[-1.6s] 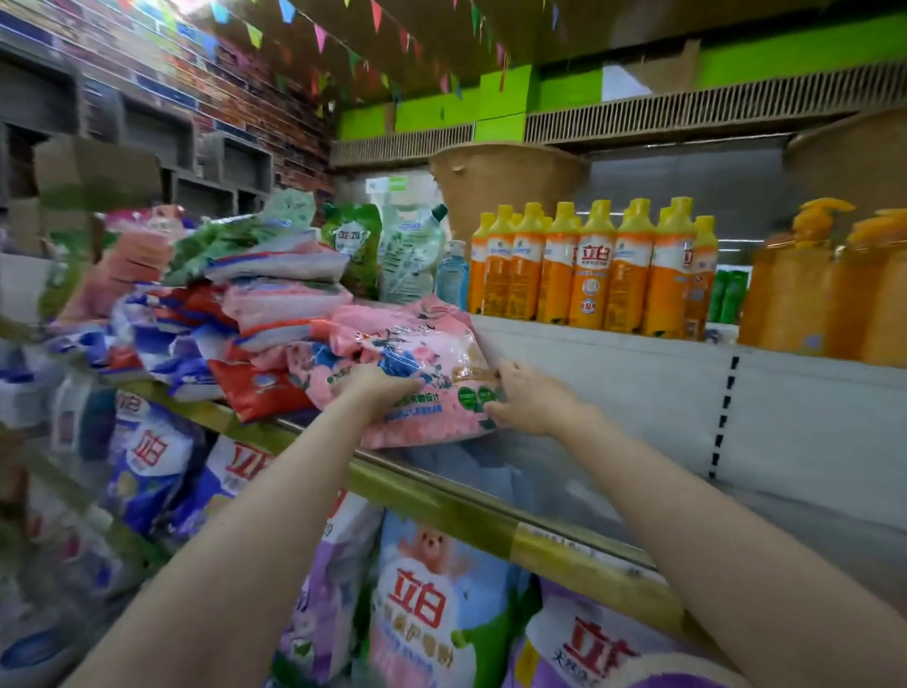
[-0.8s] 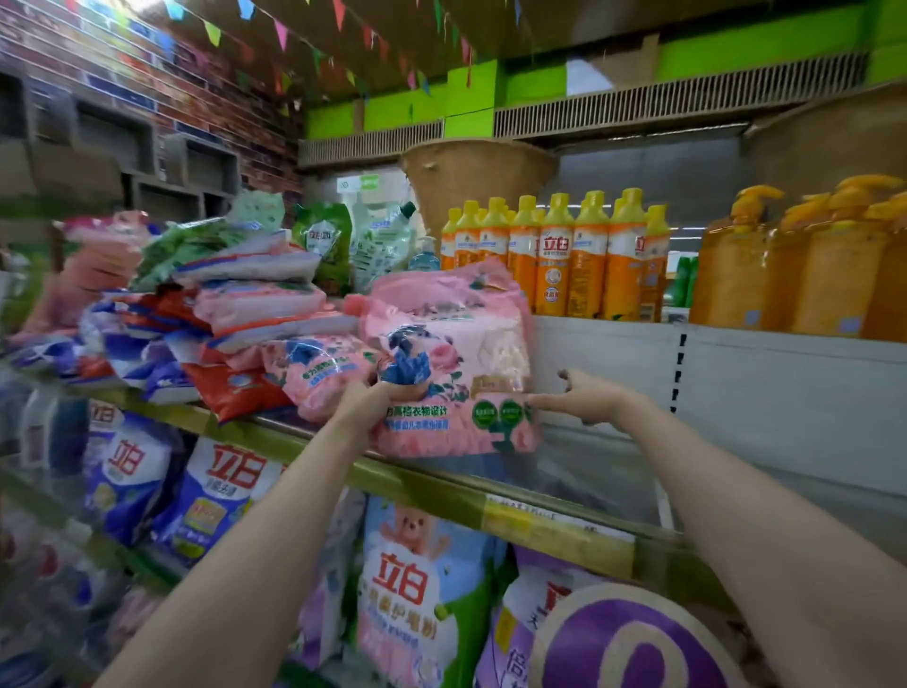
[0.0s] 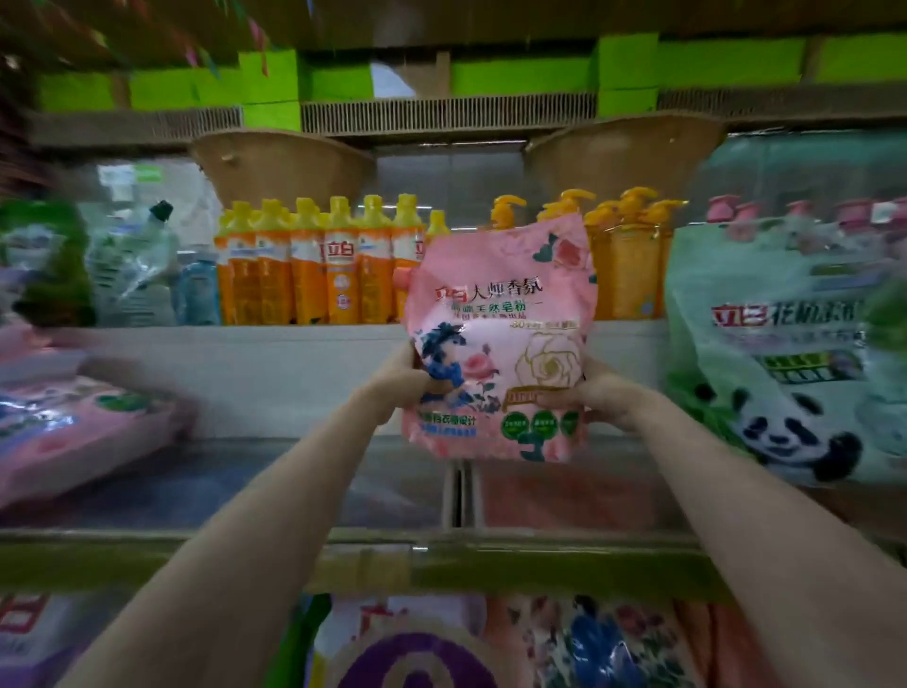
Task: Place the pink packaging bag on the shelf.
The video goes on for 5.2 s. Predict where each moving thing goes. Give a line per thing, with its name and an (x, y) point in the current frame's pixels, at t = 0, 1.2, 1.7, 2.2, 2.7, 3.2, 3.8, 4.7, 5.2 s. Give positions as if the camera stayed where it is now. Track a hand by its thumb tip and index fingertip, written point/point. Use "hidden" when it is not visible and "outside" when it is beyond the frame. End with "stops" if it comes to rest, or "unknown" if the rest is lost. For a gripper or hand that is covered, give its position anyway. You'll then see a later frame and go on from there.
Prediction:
left hand: (452, 386)/(441, 358) (292, 413)/(281, 399) (4, 447)/outside outside outside outside outside outside outside
right hand: (537, 409)/(534, 383) (397, 431)/(384, 379) (164, 423)/(169, 364) outside/(23, 360) outside outside outside outside unknown

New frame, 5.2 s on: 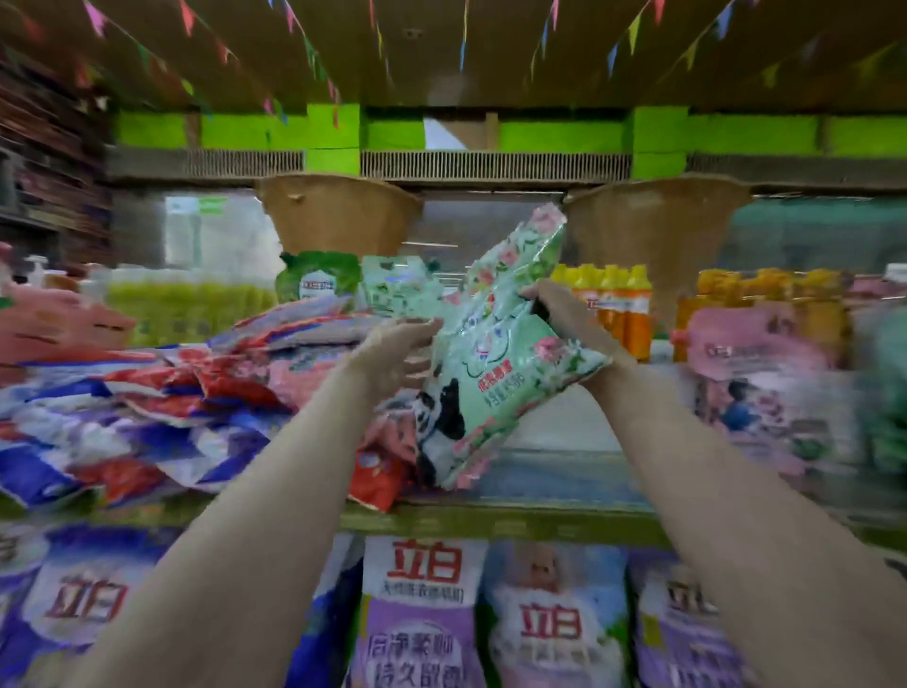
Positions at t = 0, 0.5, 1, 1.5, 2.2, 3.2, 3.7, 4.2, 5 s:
green panda detergent bag: (499, 357) (703, 380) (832, 400) outside outside outside outside outside outside
left hand: (447, 328)/(445, 343) (620, 360)/(604, 368) (757, 367)/(720, 367) (867, 267)/(882, 278) outside outside outside outside outside

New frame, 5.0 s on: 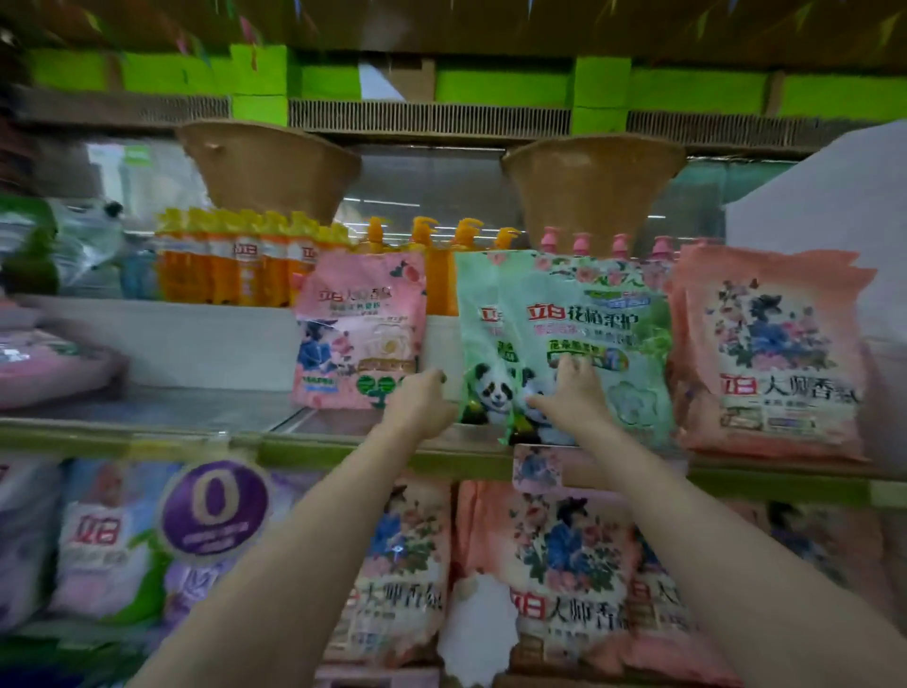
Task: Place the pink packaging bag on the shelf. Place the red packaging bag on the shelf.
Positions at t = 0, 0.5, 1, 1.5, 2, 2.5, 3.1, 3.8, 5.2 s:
red, white and blue detergent bag: hidden outside outside outside outside outside (62, 251) (208, 332) (43, 311)
left hand: (445, 400)/(435, 382) (31, 437)/(5, 418) outside outside outside outside (54, 271)/(59, 264) (186, 371)/(189, 358) outside
right hand: (518, 394)/(547, 365) (135, 435)/(168, 396) outside outside outside outside (102, 306)/(111, 290) (244, 393)/(266, 375) outside

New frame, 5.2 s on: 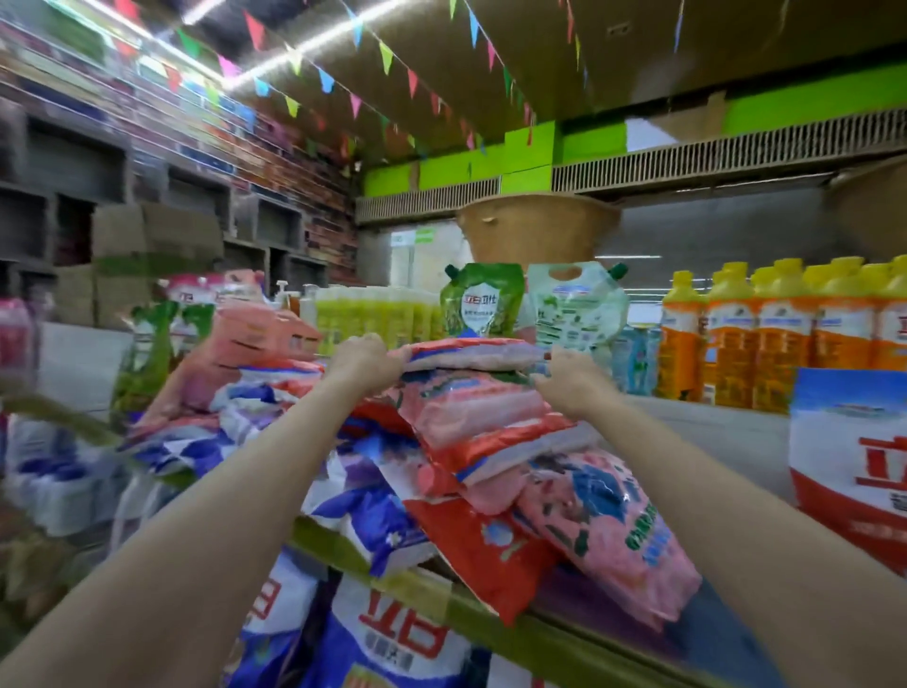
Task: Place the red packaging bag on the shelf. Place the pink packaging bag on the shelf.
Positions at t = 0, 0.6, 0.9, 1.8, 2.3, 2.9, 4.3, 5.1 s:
red, white and blue detergent bag: (468, 355) (451, 336) (543, 312) outside outside outside stops
pink spouted detergent pouch: (471, 404) (471, 404) (471, 404) (471, 404) (471, 404) (471, 404) (457, 355) outside
left hand: (409, 343)/(377, 361) (438, 354)/(407, 347) (475, 372)/(470, 313) (827, 556)/(794, 535) (794, 579)/(778, 557) (603, 422)/(576, 404) (448, 416)/(397, 382) (804, 443)/(759, 371)
right hand: (535, 369)/(549, 360) (517, 347)/(537, 356) (560, 384)/(576, 362) outside outside (769, 489)/(762, 471) (508, 406)/(526, 379) outside

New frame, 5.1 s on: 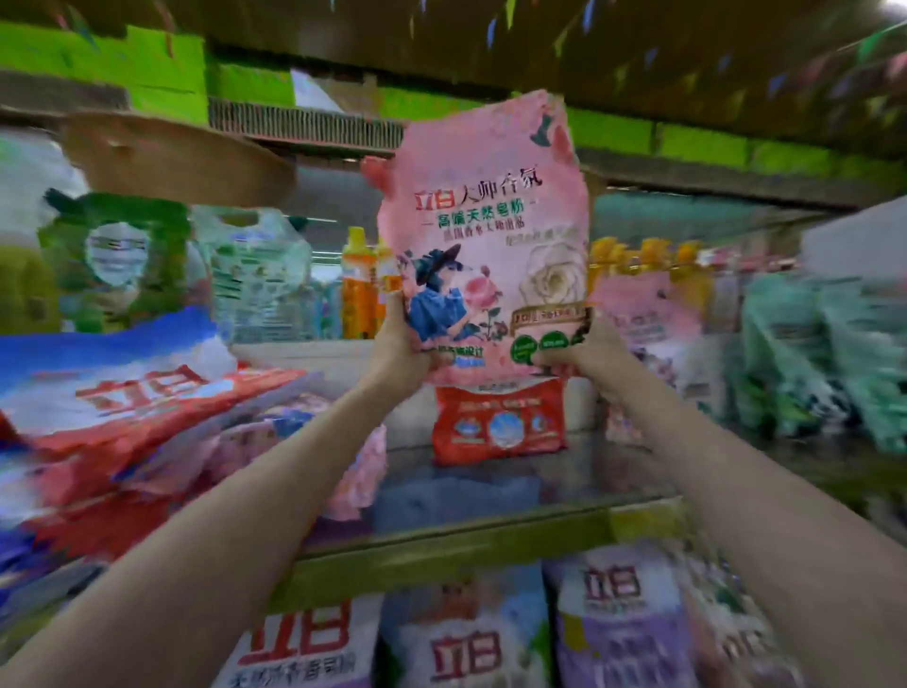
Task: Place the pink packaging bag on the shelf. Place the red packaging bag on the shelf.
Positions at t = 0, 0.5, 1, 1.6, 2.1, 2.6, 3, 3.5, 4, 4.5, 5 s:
pink spouted detergent pouch: (489, 244) (746, 295) (711, 345) (699, 355) (689, 353) (707, 353) (696, 352) stops
red, white and blue detergent bag: (142, 397) (142, 397) (142, 397) (142, 397) (142, 397) (142, 397) (142, 397) (142, 397) (163, 387) (206, 334) (470, 346)
left hand: (441, 350)/(413, 302) (713, 394)/(666, 345) (695, 423)/(634, 371) (674, 439)/(634, 386) (669, 440)/(647, 412) (661, 440)/(629, 418) (577, 448)/(530, 427) (258, 454)/(174, 493) (164, 405)/(78, 441) (181, 449)/(139, 402) (425, 412)/(403, 365)
right hand: (526, 368)/(545, 332) (807, 411)/(811, 369) (763, 418)/(774, 387) (741, 443)/(731, 398) (726, 441)/(717, 396) (745, 436)/(740, 418) (656, 422)/(667, 411) (408, 440)/(406, 412) (271, 394)/(320, 380) (308, 381)/(310, 390) (513, 409)/(503, 394)

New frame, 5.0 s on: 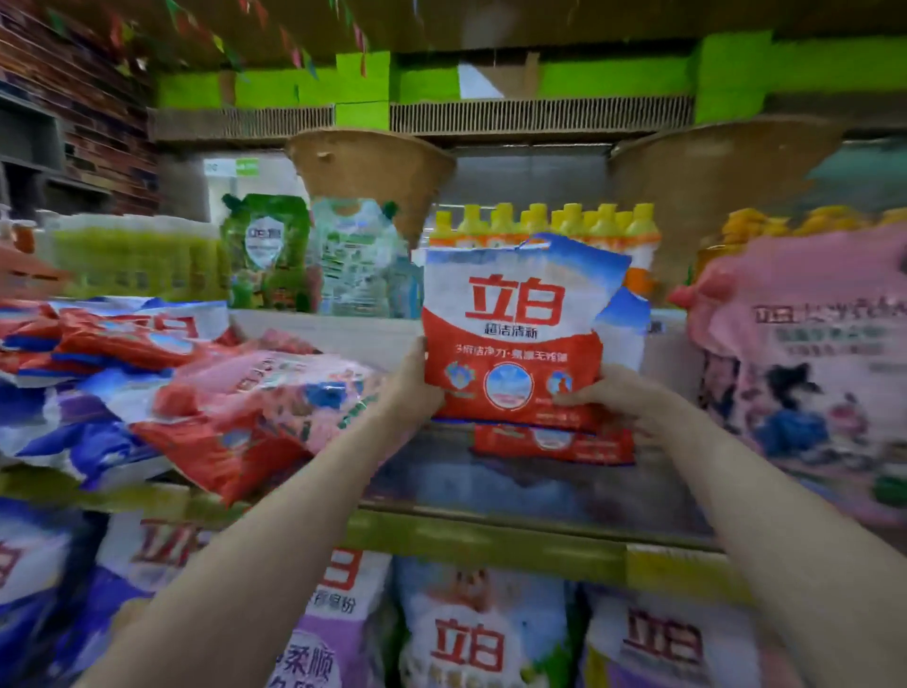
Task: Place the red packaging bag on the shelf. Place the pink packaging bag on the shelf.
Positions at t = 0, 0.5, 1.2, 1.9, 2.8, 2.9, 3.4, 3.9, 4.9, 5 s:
red, white and blue detergent bag: (517, 333) (548, 388) (559, 389) (570, 392) stops
pink spouted detergent pouch: (291, 394) (291, 394) (291, 394) (332, 405) (325, 378) (344, 358) (329, 287) (678, 264) (895, 381) (892, 381)
left hand: (437, 394)/(431, 345) (477, 445)/(477, 412) (494, 439)/(473, 417) (337, 404)/(255, 401) (329, 429)/(279, 391) (332, 440)/(269, 380) (332, 434)/(284, 409) (699, 455)/(634, 384) outside/(848, 484) outside/(831, 477)
right hand: (547, 406)/(544, 388) (595, 461)/(590, 427) (600, 444)/(638, 422) (441, 419)/(447, 407) (392, 394)/(418, 402) (402, 413)/(397, 417) (418, 390)/(440, 361) (866, 437)/(842, 379) outside outside

